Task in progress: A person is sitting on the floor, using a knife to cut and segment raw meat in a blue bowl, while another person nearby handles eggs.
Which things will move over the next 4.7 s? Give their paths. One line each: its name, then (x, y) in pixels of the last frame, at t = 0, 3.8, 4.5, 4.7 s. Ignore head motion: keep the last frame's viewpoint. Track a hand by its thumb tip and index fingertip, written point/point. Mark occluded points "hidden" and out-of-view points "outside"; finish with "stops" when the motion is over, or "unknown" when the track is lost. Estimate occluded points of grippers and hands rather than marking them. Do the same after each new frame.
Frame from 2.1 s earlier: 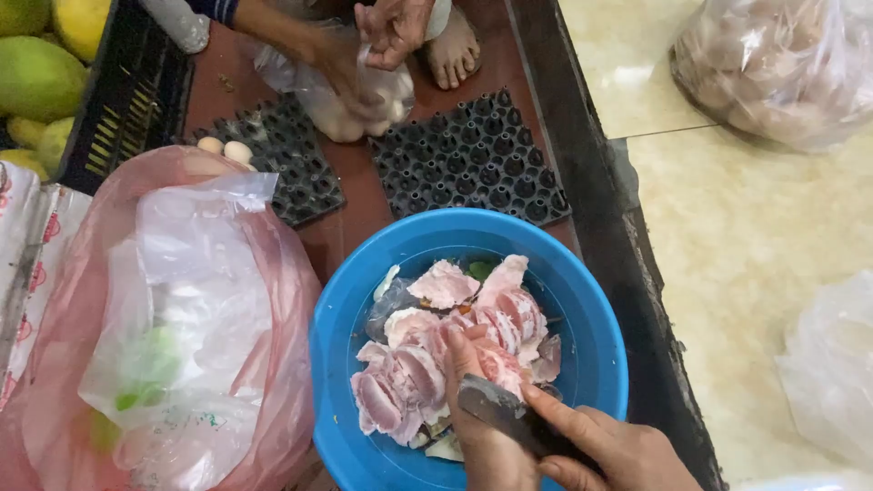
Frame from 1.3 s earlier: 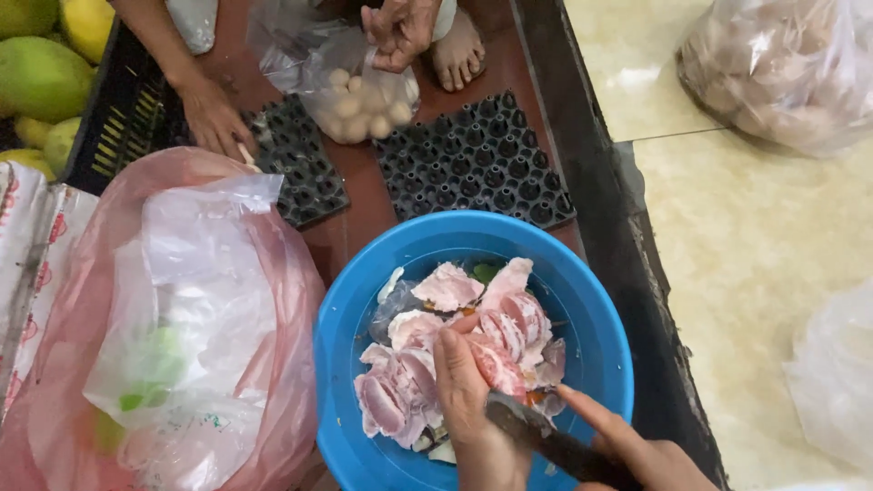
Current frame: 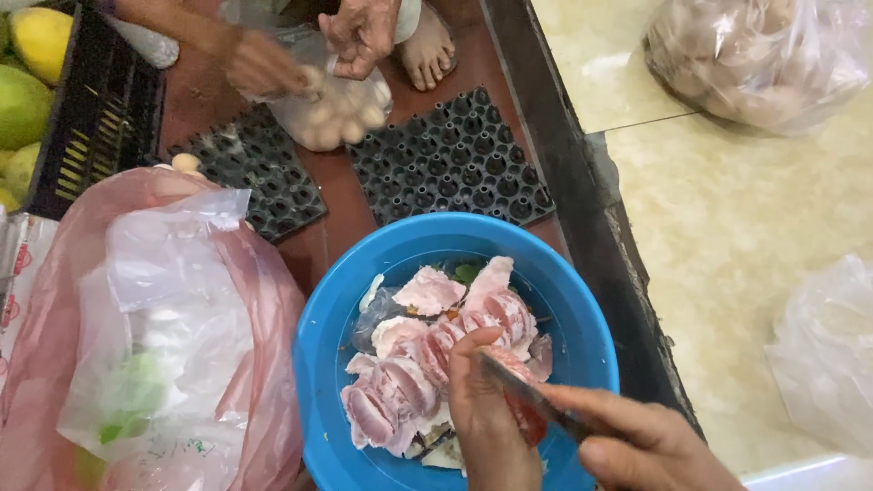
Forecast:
dark-handled knife: (548, 408) (514, 405) (551, 381) (527, 431)
pink fleshy segment: hidden hidden (398, 364) (414, 356)
right hand: (586, 450)/(547, 399) (525, 449)/(510, 362) (539, 363)/(522, 330) (505, 399)/(476, 350)

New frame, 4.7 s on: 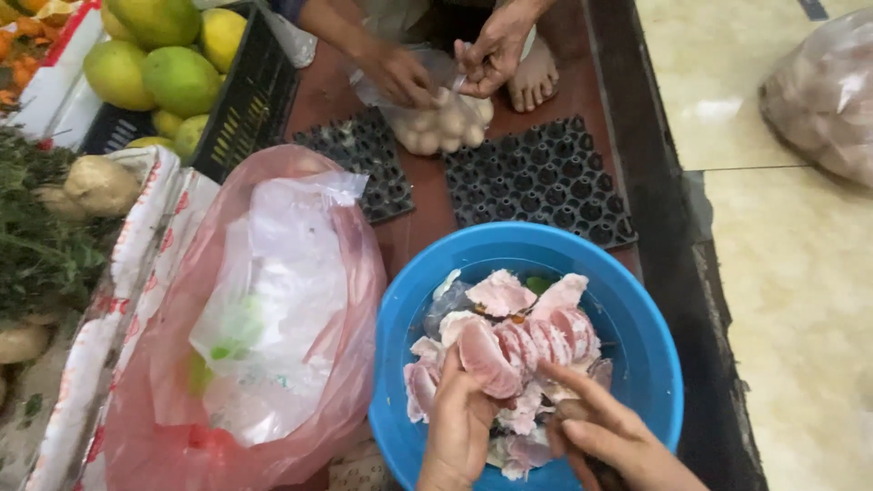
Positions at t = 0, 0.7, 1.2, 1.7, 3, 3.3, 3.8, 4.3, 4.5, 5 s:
dark-handled knife: (589, 457) (566, 419) (564, 407) (583, 414) (603, 434) (595, 414) (612, 407) (680, 383) (679, 383) (656, 416)
pink fleshy segment: (487, 359) (518, 350) (530, 350) (550, 351) (570, 367) (573, 372) (590, 406) (589, 427) (586, 428) (569, 393)
left hand: (477, 376)/(478, 327) (487, 339)/(518, 317) (496, 340)/(526, 323) (519, 342)/(547, 325) (542, 347)/(573, 338) (559, 357)/(583, 350) (573, 363)/(604, 356) (590, 393)/(615, 378) (592, 396)/(617, 392) (547, 352)/(588, 349)
right hand: (572, 420)/(545, 368) (569, 442)/(548, 385) (569, 438)/(556, 389) (585, 447)/(584, 380) (611, 469)/(611, 378) (596, 457)/(604, 360) (629, 451)/(607, 392) (711, 377)/(651, 381) (699, 368)/(643, 364) (598, 432)/(603, 420)

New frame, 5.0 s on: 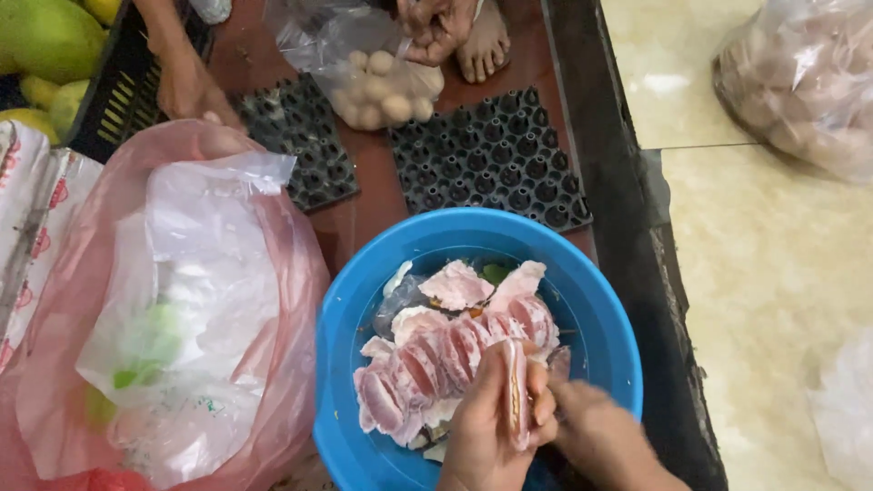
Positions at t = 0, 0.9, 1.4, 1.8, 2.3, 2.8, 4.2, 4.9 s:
dark-handled knife: (607, 411) (574, 469) stops
pink fleshy segment: (516, 394) (539, 383) (545, 381) (546, 398) (520, 376) (510, 390) (543, 389) (560, 394)
left hand: (491, 353)/(533, 345) (535, 369)/(528, 330) (557, 385)/(548, 345) (537, 383)/(548, 349) (514, 377)/(508, 339) (481, 364)/(507, 328) (542, 371)/(538, 345) (563, 390)/(548, 361)
right hand: (548, 420)/(552, 407) (562, 384)/(551, 386) (565, 386)/(558, 393) (566, 385)/(565, 393) (529, 407)/(532, 410) (555, 397)/(552, 395) (574, 374)/(572, 357) (600, 373)/(597, 370)

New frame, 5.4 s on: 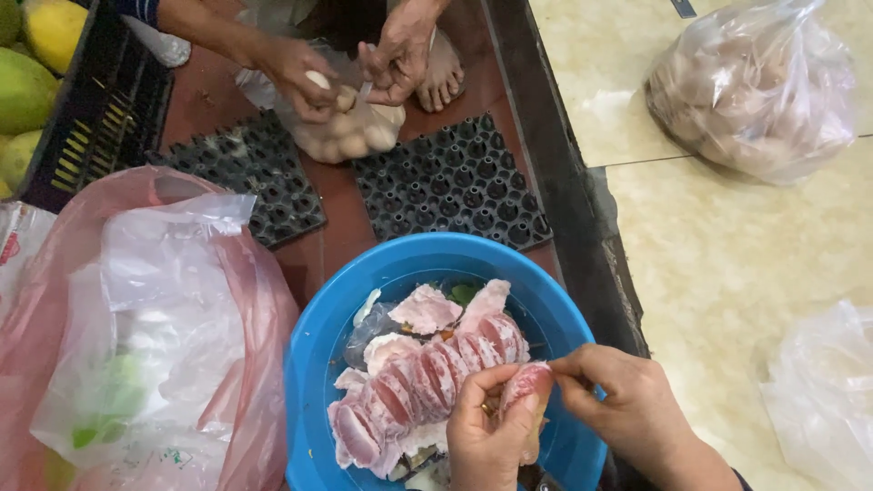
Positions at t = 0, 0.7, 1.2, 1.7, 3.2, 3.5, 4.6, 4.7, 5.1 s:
pink fleshy segment: (527, 405) (525, 404) (520, 397) (525, 401) hidden (612, 483) (550, 472) (547, 467) (537, 465)
left hand: (537, 400)/(520, 375) (517, 395)/(516, 366) (542, 397)/(521, 379) (519, 403)/(519, 373) unknown
right hand: (567, 386)/(559, 379) (570, 379)/(557, 383) (564, 389)/(561, 389) (570, 396)/(566, 404) unknown

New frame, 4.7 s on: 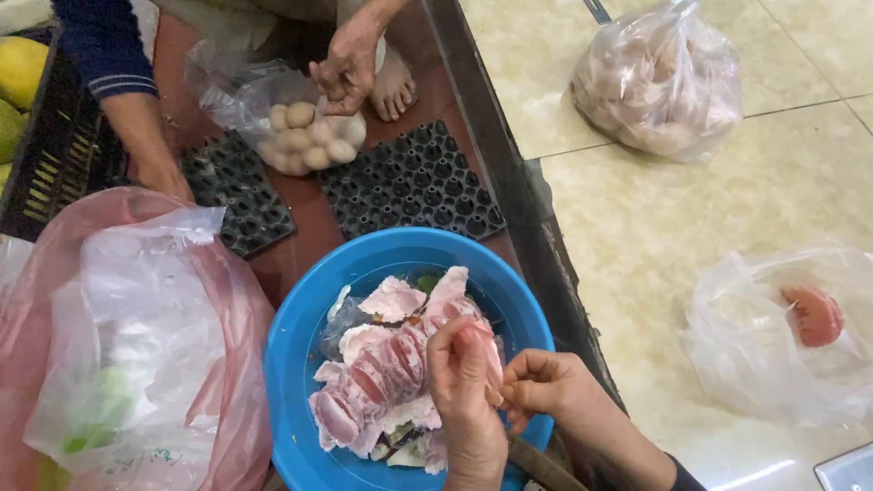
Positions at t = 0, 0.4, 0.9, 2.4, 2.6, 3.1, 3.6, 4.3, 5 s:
pink fleshy segment: (483, 360) (478, 364) (487, 369) (470, 372) stops
left hand: (467, 343)/(473, 323) (442, 348)/(458, 315) (456, 339)/(489, 326) (440, 343)/(465, 319) (446, 346)/(468, 325) (455, 345)/(480, 328) (461, 351)/(486, 335) (450, 346)/(473, 330) (450, 347)/(471, 329)
right hand: (506, 393)/(505, 393) (505, 391)/(507, 391) (535, 348)/(538, 347) (483, 355)/(478, 362) (484, 359)/(481, 366) (494, 358)/(489, 362) (500, 367)/(498, 366) (510, 366)/(505, 362) (491, 373)/(483, 373)

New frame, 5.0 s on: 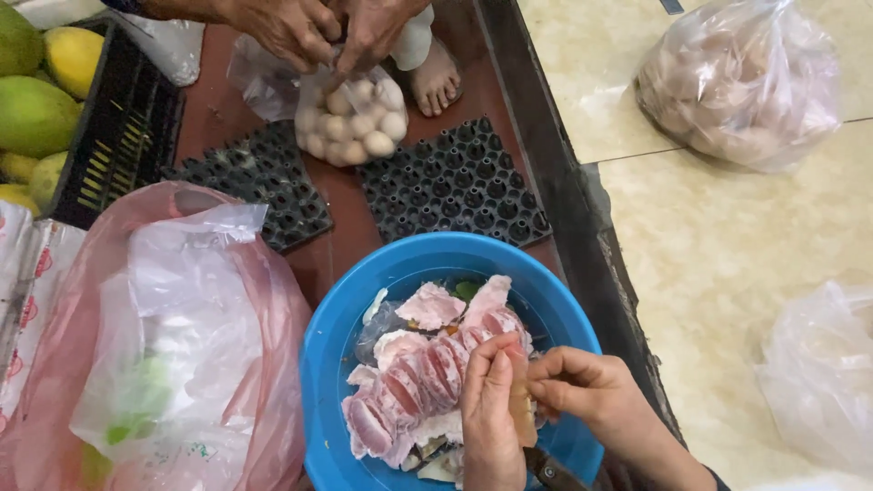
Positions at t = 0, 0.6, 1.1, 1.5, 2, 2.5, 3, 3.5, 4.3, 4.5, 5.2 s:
dark-handled knife: (544, 466) (544, 466) (544, 466) (544, 466) (544, 466) (544, 466) (544, 466) (544, 466) (544, 466) (544, 466) (512, 440)
pink fleshy segment: (520, 393) (504, 387) (499, 383) (497, 382) (495, 384) (497, 382) (465, 375) (458, 373) (492, 377) (475, 372) (447, 378)
left hand: (498, 359)/(520, 341) (477, 355)/(498, 331) (471, 355)/(492, 325) (474, 355)/(489, 330) (466, 355)/(486, 326) (478, 360)/(495, 332) (423, 347)/(455, 319) (409, 356)/(450, 324) (478, 389)/(492, 341) (450, 382)/(480, 341) (405, 351)/(434, 323)
right hand: (538, 390)/(529, 388) (534, 404)/(533, 405) (540, 377)/(531, 382) (539, 390)/(531, 381) (519, 405)/(514, 409) (515, 410)/(512, 409) (552, 407)/(536, 364) (517, 406)/(513, 405) (509, 408)/(504, 411) (526, 406)/(521, 411) (543, 478)/(496, 405)

